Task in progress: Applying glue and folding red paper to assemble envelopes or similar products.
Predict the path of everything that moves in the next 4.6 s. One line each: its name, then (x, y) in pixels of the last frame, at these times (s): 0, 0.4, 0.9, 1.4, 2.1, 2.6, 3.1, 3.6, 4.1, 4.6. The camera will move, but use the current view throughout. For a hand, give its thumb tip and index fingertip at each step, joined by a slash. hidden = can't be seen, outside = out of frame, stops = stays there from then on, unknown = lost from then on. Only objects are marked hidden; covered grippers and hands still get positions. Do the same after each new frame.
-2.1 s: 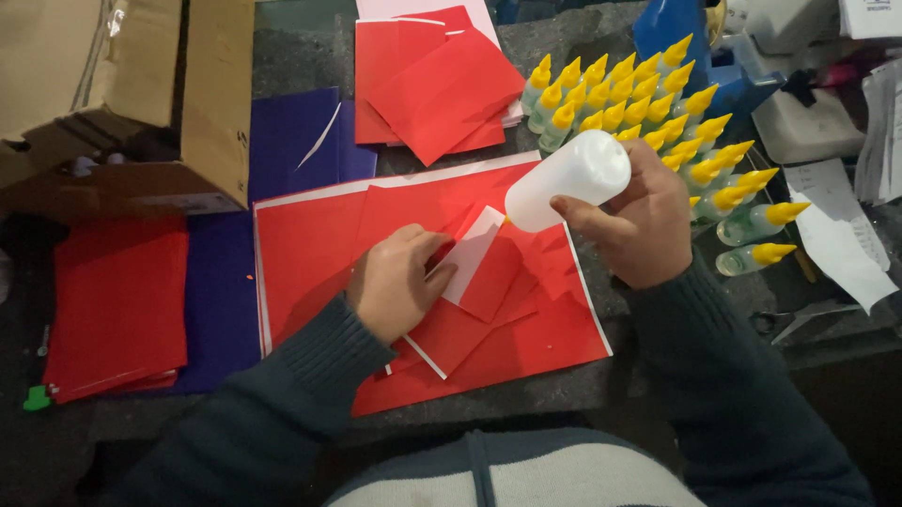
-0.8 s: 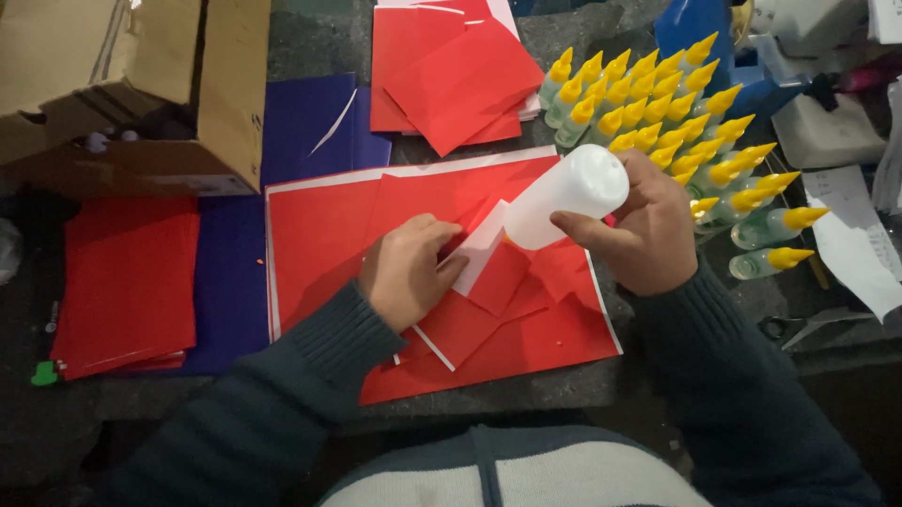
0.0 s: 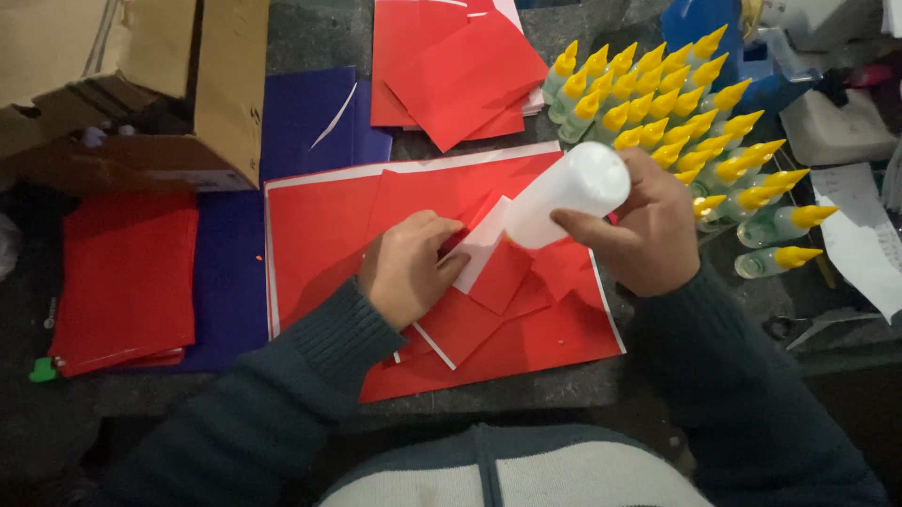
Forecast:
large white glue bottle with yellow nozzle: (567, 196) (566, 196) (552, 213) (665, 148) (623, 206) (606, 217) (595, 233) (596, 231) (593, 233) (586, 241)
right hand: (557, 220)/(576, 183) (560, 212)/(580, 176) (543, 235)/(560, 195) (697, 156)/(669, 106) (610, 227)/(637, 183) (593, 241)/(620, 200) (583, 259)/(605, 213) (582, 256)/(603, 214) (578, 255)/(604, 218) (571, 267)/(596, 229)

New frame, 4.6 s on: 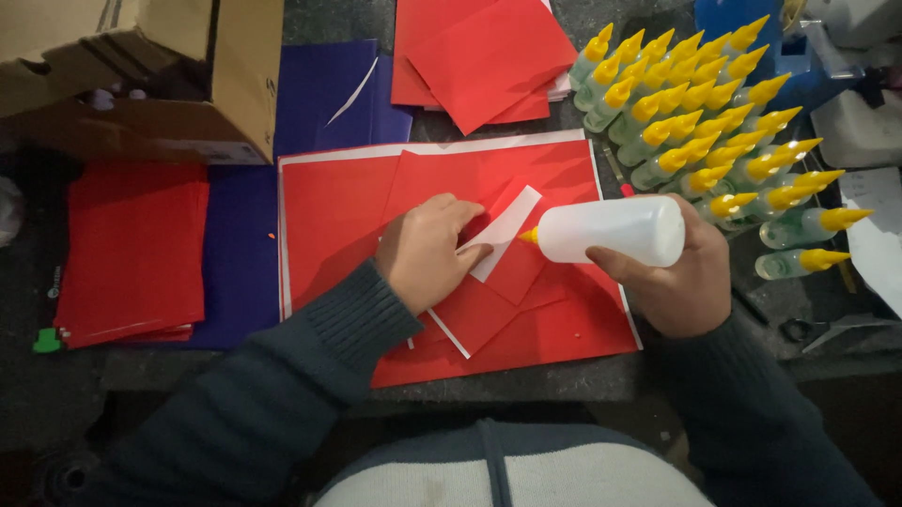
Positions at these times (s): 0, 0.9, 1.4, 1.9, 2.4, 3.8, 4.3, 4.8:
large white glue bottle with yellow nozzle: (609, 231) (640, 232) (644, 222) (660, 214) (652, 211) (617, 243) (668, 223) (637, 227)
left hand: (488, 248)/(478, 212) (493, 266)/(475, 205) (494, 271)/(474, 207) (492, 264)/(476, 206) stops
right hand: (592, 257)/(619, 219) (632, 256)/(649, 213) (625, 242)/(655, 204) (642, 234)/(676, 196) (639, 229)/(671, 190) (603, 263)/(631, 226) (665, 243)/(700, 201) (633, 246)/(659, 208)

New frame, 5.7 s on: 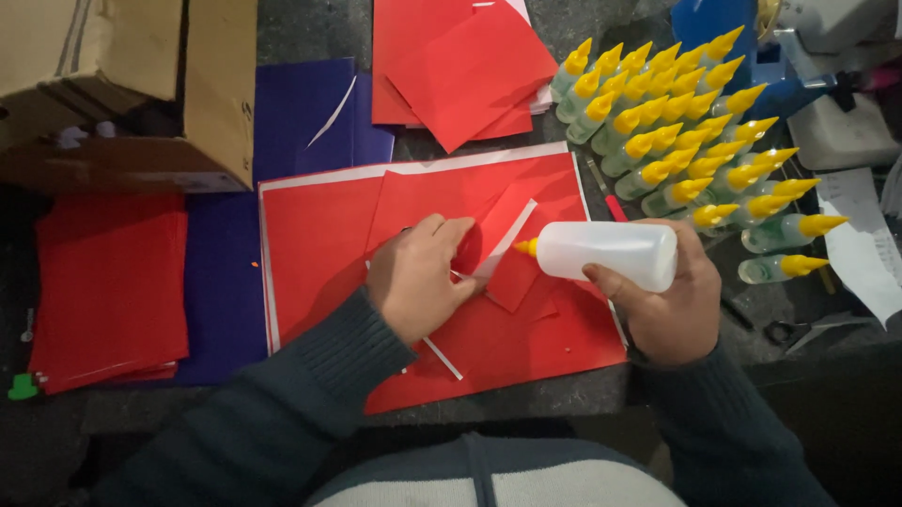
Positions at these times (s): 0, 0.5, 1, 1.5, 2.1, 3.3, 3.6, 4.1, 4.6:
large white glue bottle with yellow nozzle: (603, 253) (607, 252) (598, 262) (592, 268) (592, 270) (577, 287) (570, 293) (595, 267) (674, 257)
left hand: (488, 272)/(464, 224) (489, 270)/(466, 225) (485, 273)/(461, 220) (482, 277)/(463, 220) (481, 281)/(465, 226) (475, 278)/(467, 226) (474, 277)/(468, 226) (475, 276)/(467, 223) (470, 264)/(471, 231)
right hand: (594, 271)/(631, 231) (592, 270)/(631, 232) (587, 279)/(623, 242) (581, 284)/(621, 247) (581, 285)/(618, 247) (567, 306)/(598, 267) (566, 303)/(600, 266) (581, 289)/(617, 252) (685, 269)/(689, 228)

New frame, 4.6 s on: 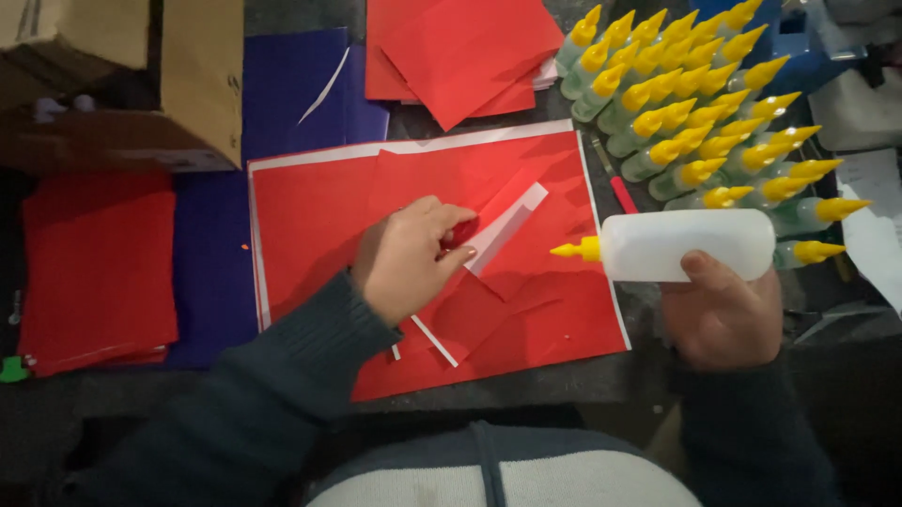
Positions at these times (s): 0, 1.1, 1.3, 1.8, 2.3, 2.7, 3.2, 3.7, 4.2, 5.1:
large white glue bottle with yellow nozzle: (684, 246) (585, 274) (576, 281) (575, 284) (577, 275) (710, 270) (735, 267) (688, 253) (715, 272) (691, 251)
left hand: (471, 252)/(471, 218) (464, 240)/(463, 216) (465, 241)/(463, 215) (464, 239)/(462, 214) (465, 239)/(463, 213) (466, 237)/(465, 218) (462, 230)/(470, 217) (456, 233)/(468, 220) (446, 235)/(465, 216) (451, 238)/(472, 222)
right hand: (695, 258)/(700, 216) (575, 297)/(607, 252) (571, 301)/(604, 259) (566, 301)/(605, 260) (568, 298)/(606, 254) (733, 280)/(739, 256) (779, 301)/(790, 251) (684, 280)/(754, 246) (711, 293)/(781, 264) (681, 294)/(728, 262)

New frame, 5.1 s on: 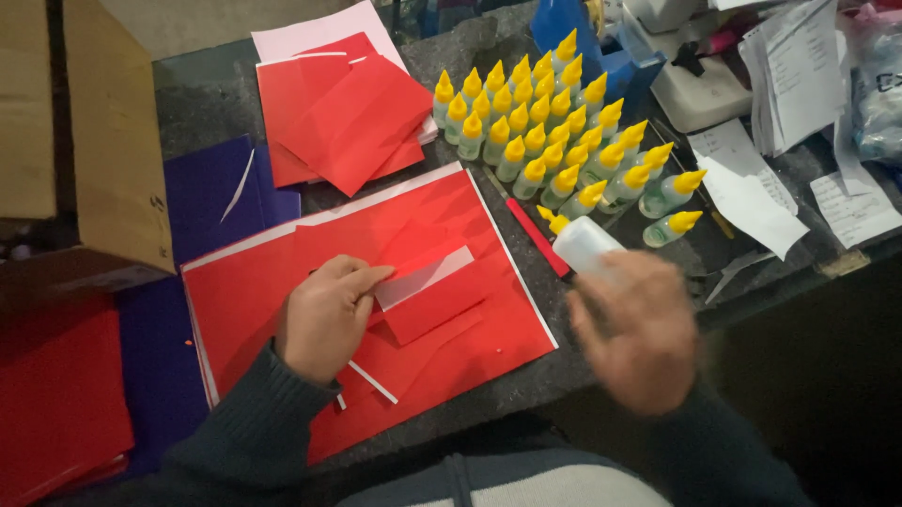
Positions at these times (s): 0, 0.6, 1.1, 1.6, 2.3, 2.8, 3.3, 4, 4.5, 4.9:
large white glue bottle with yellow nozzle: (592, 251) (602, 267) stops
folded red paper envelope: (430, 290) (432, 289) (432, 278) (436, 279) (430, 283) (421, 302) (426, 304) (434, 303) (447, 297) (435, 301)
left hand: (370, 292)/(386, 272) (372, 309)/(402, 267) (394, 324)/(426, 286) (392, 324)/(422, 287) (391, 331)/(425, 288) (374, 323)/(406, 294) (433, 356)/(408, 273) (436, 363)/(400, 272) (445, 354)/(427, 276) (427, 376)/(394, 301)
right hand: (581, 295)/(604, 259) (451, 370)/(439, 322) (448, 367)/(437, 325) (447, 368)/(438, 327) (442, 362)/(437, 291) (437, 370)/(441, 258) (437, 366)/(443, 260) (440, 369)/(453, 276) (451, 361)/(470, 268) (449, 363)/(473, 268)

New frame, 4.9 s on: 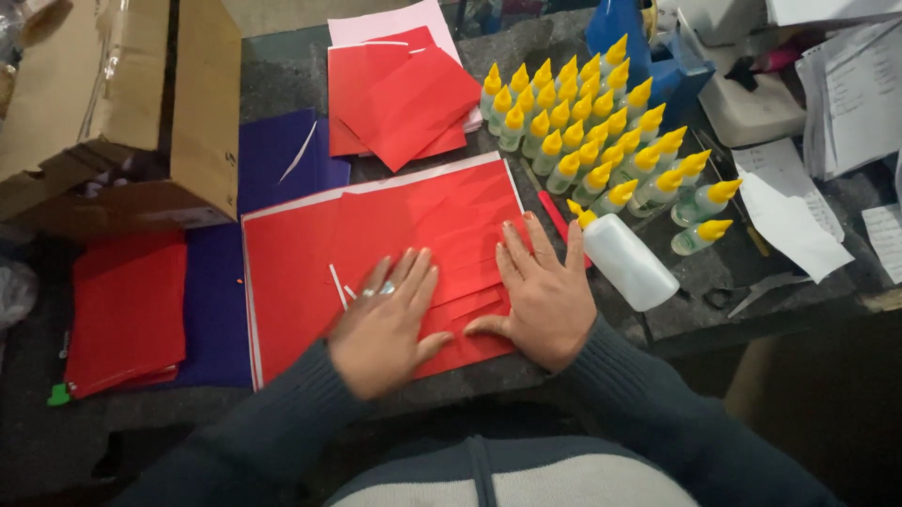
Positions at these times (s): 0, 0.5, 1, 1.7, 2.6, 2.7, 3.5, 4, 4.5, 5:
folded red paper envelope: (467, 265) (449, 261) (461, 259) (465, 260) (454, 262) (446, 252) (411, 111) stops
red paper sheet with white edge and back: (450, 314) (450, 314) (450, 314) (450, 314) (450, 314) (450, 314) (450, 314) (450, 314) (478, 247) (499, 304)
left hand: (449, 337)/(428, 265) (438, 347)/(419, 273) (438, 347)/(419, 272) (417, 312)/(406, 287) (436, 253)/(431, 235) (424, 235)/(419, 226) (391, 156)/(368, 133) (457, 262)/(444, 216) (448, 214)/(452, 205) (424, 343)/(444, 335)
right hand: (472, 328)/(505, 243) (463, 329)/(462, 259) (474, 315)/(502, 252) (513, 275)/(527, 241) (525, 275)/(530, 263) (528, 273)/(532, 262) (527, 277)/(532, 269) (494, 302)/(516, 245) (533, 274)/(577, 211) (555, 322)/(544, 301)

